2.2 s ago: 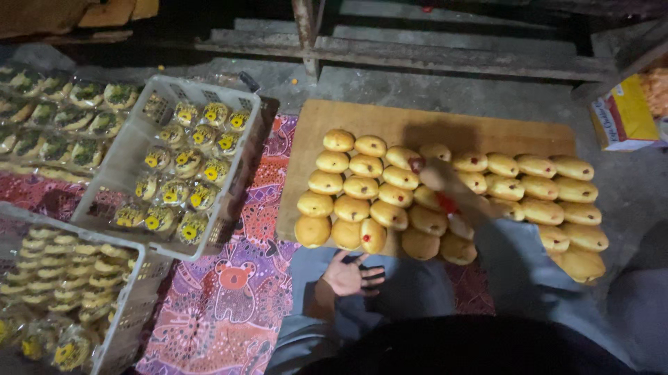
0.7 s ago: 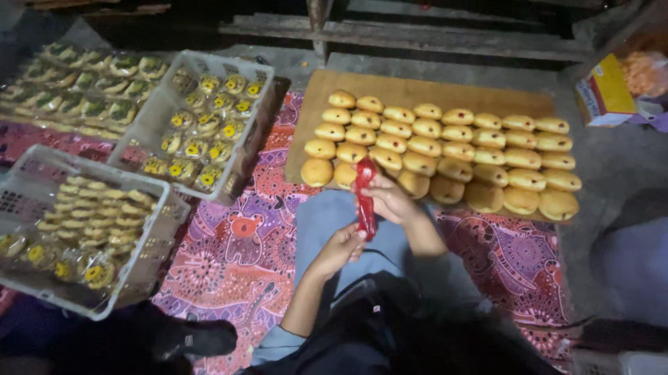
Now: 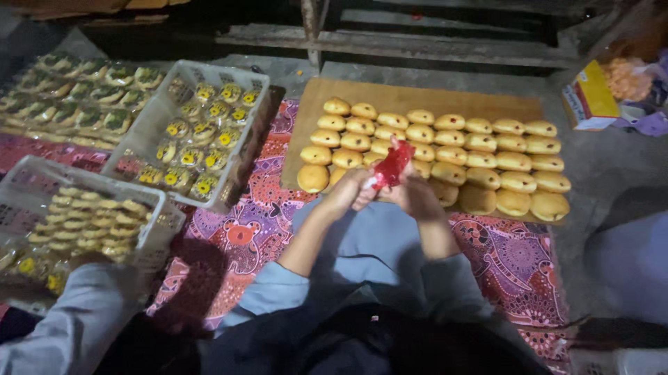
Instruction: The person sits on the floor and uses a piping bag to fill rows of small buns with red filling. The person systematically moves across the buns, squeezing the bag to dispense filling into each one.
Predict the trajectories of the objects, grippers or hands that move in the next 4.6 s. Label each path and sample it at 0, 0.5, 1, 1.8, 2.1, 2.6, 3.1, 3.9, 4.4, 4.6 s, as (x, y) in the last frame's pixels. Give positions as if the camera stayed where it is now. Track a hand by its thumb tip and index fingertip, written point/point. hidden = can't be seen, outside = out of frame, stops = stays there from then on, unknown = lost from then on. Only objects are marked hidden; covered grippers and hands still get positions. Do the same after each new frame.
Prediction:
piping bag of red filling: (390, 169) (378, 153) (359, 153) (350, 153) (342, 150) (340, 153) (332, 144) (367, 123) (369, 117) (367, 117)
left hand: (369, 172)/(371, 191) (364, 161)/(363, 173) (347, 168)/(348, 170) (339, 171)/(349, 182) (336, 166)/(342, 182) (348, 190)/(350, 192) (356, 190)/(359, 193) (342, 206)/(341, 206) (323, 207)/(318, 209) (322, 207)/(318, 208)
right hand: (399, 176)/(390, 141) (370, 168)/(376, 130) (354, 178)/(351, 134) (356, 150)/(339, 159) (342, 160)/(333, 162) (332, 153)/(331, 160) (321, 152)/(322, 142) (347, 116)/(344, 107) (346, 99)/(346, 103) (345, 98)/(345, 104)

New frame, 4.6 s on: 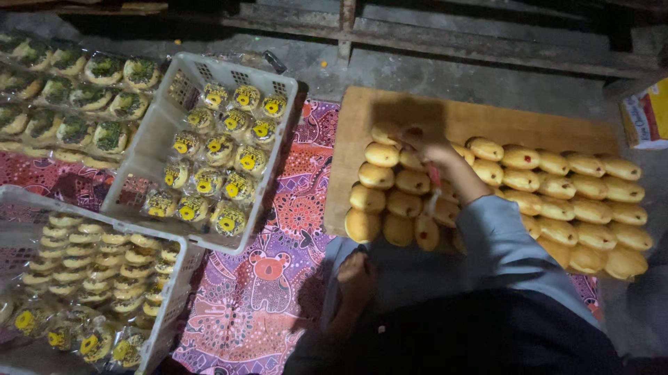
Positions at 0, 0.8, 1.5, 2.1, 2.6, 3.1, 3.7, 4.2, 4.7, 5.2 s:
piping bag of red filling: (426, 159) (422, 162) (409, 152) (418, 163) (414, 169) (406, 171) (406, 171) (427, 192) (441, 227) (483, 240)
left hand: (368, 260)/(365, 262) (368, 257)/(364, 259) (369, 258)/(365, 258) (373, 263)/(367, 262) (375, 263)/(371, 264) (377, 264)/(371, 259) (377, 266)/(370, 262) (369, 263)/(365, 263) (423, 282)/(423, 264) (452, 271)/(458, 278)
right hand: (402, 134)/(399, 139) (392, 137)/(390, 136) (394, 140)/(401, 140) (403, 141)/(398, 136) (403, 158)/(400, 156) (390, 162)/(407, 164) (393, 165)/(401, 169) (430, 163)/(413, 166) (466, 207)/(436, 209) (487, 257)/(484, 223)

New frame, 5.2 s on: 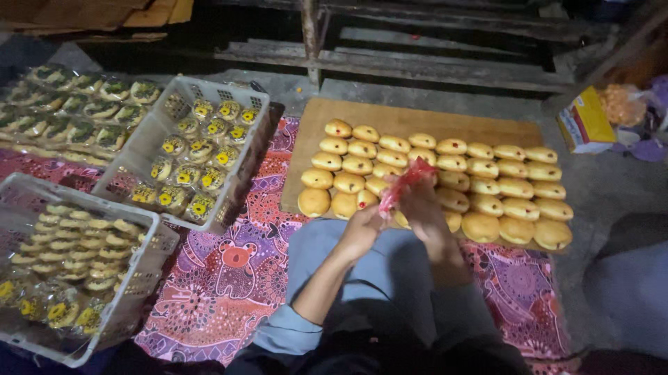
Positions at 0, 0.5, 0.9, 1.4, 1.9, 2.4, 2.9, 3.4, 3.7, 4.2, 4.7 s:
piping bag of red filling: (407, 182) (411, 183) (407, 175) (392, 175) (393, 167) (386, 180) (393, 187) (371, 207) (377, 221) (388, 219) (376, 210)
left hand: (386, 213)/(392, 220) (399, 189)/(399, 200) (401, 183)/(405, 189) (398, 191)/(401, 190) (396, 209)/(396, 208) (373, 205)/(376, 219) (377, 232)/(382, 239) (371, 251)/(375, 265) (356, 250)/(358, 267) (376, 272)/(379, 290) (385, 274)/(393, 277)
right hand: (407, 191)/(407, 168) (408, 198)/(403, 186) (409, 188)/(398, 175) (411, 176)/(403, 175) (412, 159)/(409, 175) (393, 189)/(377, 188) (384, 191)/(385, 193) (366, 201)/(358, 203) (389, 224)/(368, 207) (392, 211)/(384, 224) (370, 208)/(366, 202)

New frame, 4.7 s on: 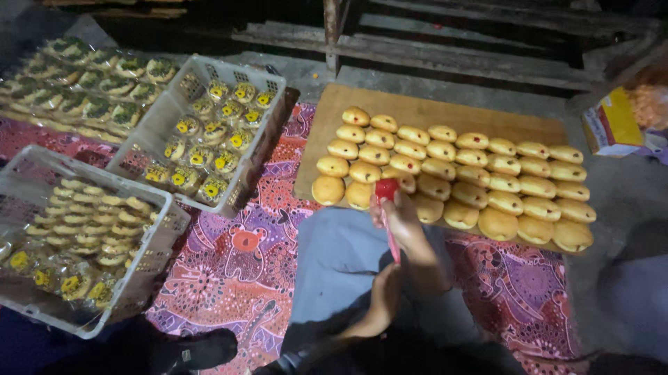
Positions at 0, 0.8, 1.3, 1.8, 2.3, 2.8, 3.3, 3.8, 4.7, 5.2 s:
piping bag of red filling: (386, 202) (372, 224) (367, 196) (359, 195) (369, 161) (368, 165) (366, 170) (364, 175) (351, 178) (354, 183)
left hand: (393, 266)/(402, 270) (364, 273)/(368, 291) (374, 265)/(374, 275) (377, 266)/(369, 265) (349, 253)/(340, 243) (351, 252)/(341, 244) (351, 254)/(344, 245) (328, 220)/(325, 217) (342, 169)/(323, 157) (341, 168)/(322, 160)
right hand: (382, 200)/(377, 193) (381, 214)/(375, 218) (363, 190)/(362, 199) (348, 181)/(346, 175) (355, 160)/(358, 164) (366, 161)/(370, 165) (363, 162)/(367, 168) (350, 167)/(343, 157) (344, 176)/(349, 178) (345, 176)/(352, 179)

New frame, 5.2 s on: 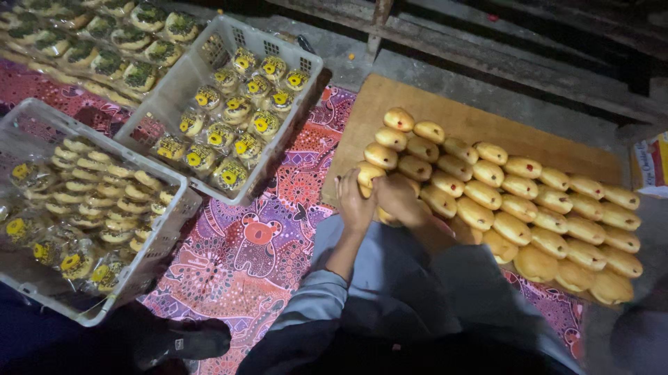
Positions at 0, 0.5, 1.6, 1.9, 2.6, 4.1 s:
piping bag of red filling: (386, 197) (395, 213) (374, 236) (379, 234) (365, 268) (357, 245)
left hand: (376, 181)/(357, 169) (377, 211)/(364, 197) (359, 272)/(364, 289) (364, 277)/(370, 297) (357, 291)/(359, 312) (367, 310)/(371, 322)
right hand: (374, 183)/(380, 186) (398, 189)/(383, 184) (369, 272)/(353, 275) (364, 251)/(359, 256) (363, 277)/(356, 282) (353, 242)/(353, 255)

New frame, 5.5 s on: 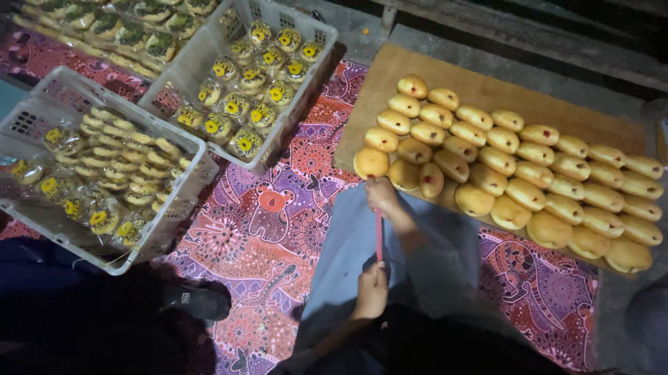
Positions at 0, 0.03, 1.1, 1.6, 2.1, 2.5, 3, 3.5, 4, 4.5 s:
piping bag of red filling: (377, 214) (377, 214) (376, 218) (377, 221) (397, 251) hidden hidden hidden hidden hidden
left hand: (381, 264)/(385, 277) (381, 263)/(384, 278) (381, 271)/(382, 282) (380, 274)/(381, 282) (401, 284)/(397, 292) (453, 309)/(456, 297) (438, 197)/(424, 193) (445, 197)/(427, 189) (446, 196)/(426, 182) (361, 165)/(350, 161)
right hand: (367, 179)/(369, 190) (367, 178)/(369, 189) (372, 188)/(363, 188) (372, 179)/(369, 187) (399, 226)/(393, 236) (558, 353)/(563, 346) (511, 307)/(518, 292) (535, 289)/(530, 278) (523, 274)/(526, 264) (515, 261)/(514, 251)

